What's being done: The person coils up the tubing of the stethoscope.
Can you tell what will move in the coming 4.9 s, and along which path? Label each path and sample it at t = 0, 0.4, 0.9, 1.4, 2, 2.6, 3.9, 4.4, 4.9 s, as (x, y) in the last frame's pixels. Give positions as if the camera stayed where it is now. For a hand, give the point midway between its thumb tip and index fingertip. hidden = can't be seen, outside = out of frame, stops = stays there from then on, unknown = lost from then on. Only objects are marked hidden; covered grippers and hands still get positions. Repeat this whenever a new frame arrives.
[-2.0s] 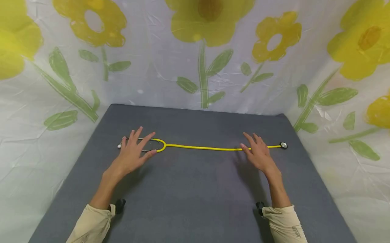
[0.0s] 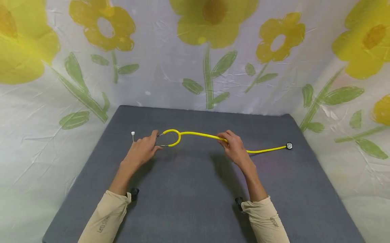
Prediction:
yellow stethoscope: (204, 135) (206, 136) (203, 150) (199, 148) (208, 153) (202, 134) (207, 142) (213, 141) (216, 146)
left hand: (157, 141) (164, 140) (186, 153) (191, 154) (194, 160) (194, 136) (194, 145) (198, 147) (202, 155)
right hand: (213, 139) (219, 144) (197, 143) (196, 139) (206, 139) (197, 148) (209, 133) (217, 122) (218, 122)

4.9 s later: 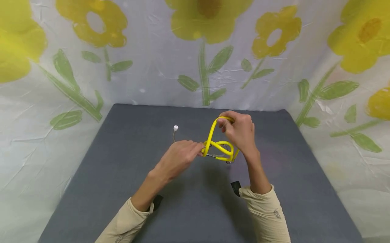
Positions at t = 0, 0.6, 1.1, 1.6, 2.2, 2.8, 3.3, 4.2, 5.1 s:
yellow stethoscope: (214, 144) (218, 152) (206, 130) (198, 127) (207, 142) (213, 144) (215, 147) (201, 126) (199, 138)
left hand: (199, 153) (204, 159) (192, 138) (187, 129) (199, 145) (200, 153) (201, 153) (191, 131) (187, 142)
right hand: (215, 119) (221, 125) (212, 140) (195, 163) (206, 142) (213, 131) (216, 126) (201, 153) (199, 139)

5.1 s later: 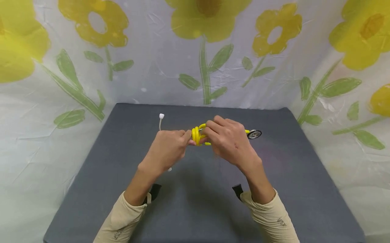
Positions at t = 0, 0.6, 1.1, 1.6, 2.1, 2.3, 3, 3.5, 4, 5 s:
yellow stethoscope: (199, 136) (205, 150) (204, 146) (199, 130) (200, 130) (206, 129) (210, 138) (212, 142) (207, 138) (211, 144)
left hand: (187, 140) (187, 157) (194, 151) (189, 135) (189, 138) (193, 139) (198, 146) (200, 148) (195, 147) (198, 151)
right hand: (199, 137) (202, 136) (201, 132) (196, 148) (196, 152) (204, 145) (218, 139) (215, 134) (218, 142) (213, 142)

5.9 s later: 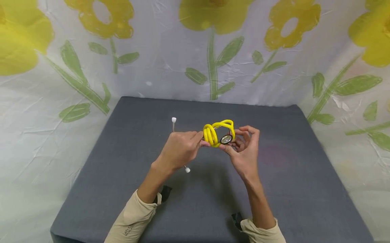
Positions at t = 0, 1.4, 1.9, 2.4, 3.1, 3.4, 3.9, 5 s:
yellow stethoscope: (214, 134) (213, 137) (216, 141) (218, 142) (216, 139) (215, 139) (213, 140) (214, 142)

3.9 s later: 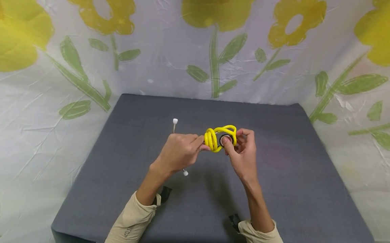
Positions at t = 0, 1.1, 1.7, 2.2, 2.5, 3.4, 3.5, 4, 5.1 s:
yellow stethoscope: (215, 139) (216, 142) (215, 143) (217, 136) (220, 144) (228, 153) (226, 150) (208, 128) (220, 153)
left hand: (201, 146) (200, 148) (200, 149) (205, 146) (204, 154) (217, 161) (217, 156) (198, 137) (207, 161)
right hand: (226, 138) (224, 141) (222, 146) (218, 143) (218, 144) (230, 132) (230, 134) (212, 157) (218, 142)

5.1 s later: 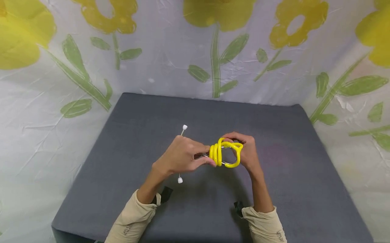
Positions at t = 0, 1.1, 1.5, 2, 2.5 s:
yellow stethoscope: (221, 153) (215, 140) (219, 142) stops
left hand: (208, 161) (202, 149) (209, 152) stops
right hand: (219, 142) (223, 141) (223, 138) (228, 133) (227, 135)

